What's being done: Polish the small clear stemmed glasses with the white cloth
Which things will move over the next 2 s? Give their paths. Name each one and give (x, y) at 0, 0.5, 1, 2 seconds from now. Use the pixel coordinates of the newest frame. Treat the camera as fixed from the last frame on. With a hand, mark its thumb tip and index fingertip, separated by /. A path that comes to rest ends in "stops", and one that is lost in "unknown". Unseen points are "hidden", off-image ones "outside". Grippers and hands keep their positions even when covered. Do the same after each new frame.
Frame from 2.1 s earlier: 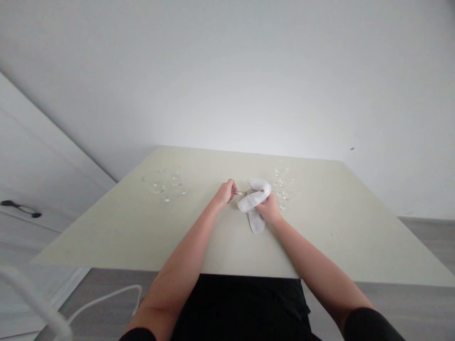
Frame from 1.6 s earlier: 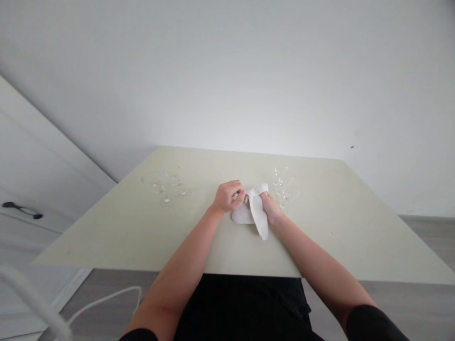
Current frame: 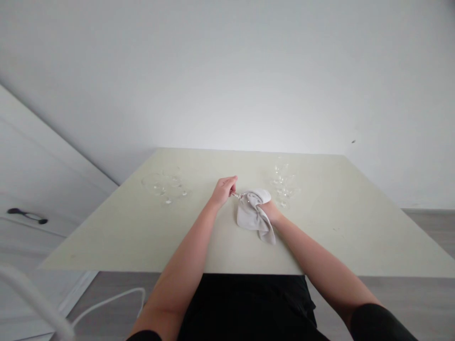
white cloth: (254, 213) (256, 214) (254, 218) (263, 198)
small clear stemmed glass: (246, 198) (247, 198) (246, 201) (259, 186)
left hand: (238, 178)/(234, 191) (239, 178)/(235, 191) (245, 186)/(237, 195) (250, 184)/(249, 191)
right hand: (246, 199)/(243, 198) (249, 200)/(247, 200) (247, 205)/(244, 203) (252, 196)/(251, 190)

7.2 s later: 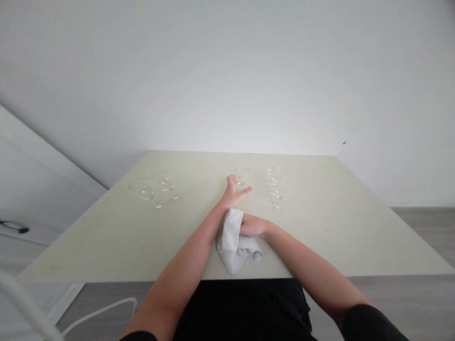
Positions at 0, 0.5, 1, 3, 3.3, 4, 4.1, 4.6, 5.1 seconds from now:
white cloth: (234, 244) (236, 246) (237, 246) (237, 218) (249, 206) (245, 206) (246, 201) (244, 206) (244, 209)
small clear stemmed glass: (242, 179) (256, 175) stops
small clear stemmed glass: (169, 186) (169, 186) (169, 186) (189, 170) (235, 197) (237, 194) (236, 194) (238, 193) (237, 201)
left hand: (249, 188)/(237, 179) (252, 203)/(254, 193) (257, 204)/(257, 190) (202, 170)/(179, 158) (241, 202)/(244, 184) (223, 183)/(222, 195) (222, 181)/(221, 193) (226, 182)/(225, 195) (236, 195)/(234, 199)
right hand: (227, 237)/(221, 232) (229, 236)/(221, 228) (229, 237)/(220, 230) (248, 200)/(234, 209) (241, 201)/(241, 195) (249, 193)/(248, 191) (246, 197)/(248, 192) (243, 199)/(245, 196) (250, 191)/(248, 191)

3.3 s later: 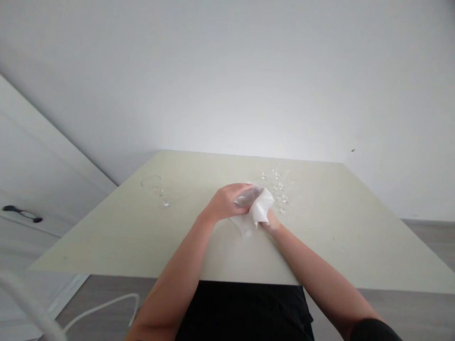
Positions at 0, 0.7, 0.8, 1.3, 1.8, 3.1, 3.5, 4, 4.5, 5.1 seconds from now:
white cloth: (256, 208) (252, 208) (253, 203) (250, 209) (250, 211) (251, 211) (248, 214) (248, 215) (250, 216) (253, 215)
left hand: (248, 204)/(252, 187) (231, 184)/(230, 196) (230, 182)/(229, 194) (234, 183)/(232, 196) (244, 197)/(242, 201) (246, 196)/(242, 201) (244, 193)/(240, 199) (244, 190)/(240, 199) (240, 191)/(238, 200) (245, 192)/(240, 201)
right hand: (248, 203)/(248, 197) (257, 195)/(255, 194) (253, 200)/(255, 195) (250, 202)/(252, 198) (257, 193)/(254, 193) (257, 193)/(254, 193) (253, 196)/(254, 191) (251, 197)/(252, 193) (255, 194)/(252, 196) (255, 195)/(254, 194)

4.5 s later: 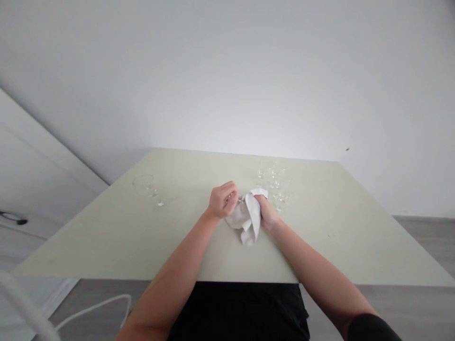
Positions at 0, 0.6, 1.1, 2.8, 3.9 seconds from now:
white cloth: (247, 215) (250, 214) (244, 204) (249, 226) (248, 226)
left hand: (237, 190)/(235, 199) (242, 191)/(237, 200) (236, 186)/(230, 194) (232, 178)/(230, 194) (233, 179)/(230, 196)
right hand: (252, 193)/(250, 195) (252, 194)/(251, 193) (243, 218)/(242, 211) (247, 205)/(244, 210) (240, 211)/(242, 209)

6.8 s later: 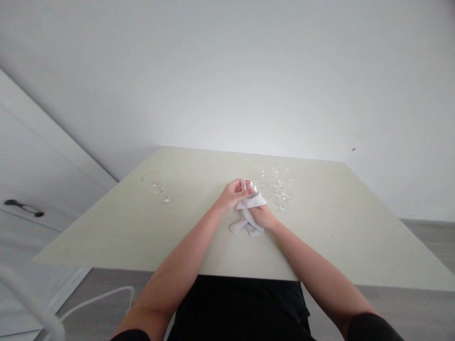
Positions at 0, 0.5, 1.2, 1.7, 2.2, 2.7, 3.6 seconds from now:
white cloth: (248, 213) (250, 212) (252, 205) (249, 205) (241, 239) stops
small clear stemmed glass: (249, 189) (250, 190) (240, 182) (241, 184) (243, 184) (253, 189) (266, 186)
left hand: (254, 191)/(252, 185) (253, 193)/(255, 187) (244, 186)/(243, 173) (252, 195)/(248, 174) (253, 187)/(245, 173) (259, 203)/(250, 200) (259, 209)/(262, 200)
right hand: (243, 203)/(242, 201) (242, 204)/(241, 203) (249, 198)/(248, 197) (246, 197)/(248, 197) (240, 233)/(239, 230) stops

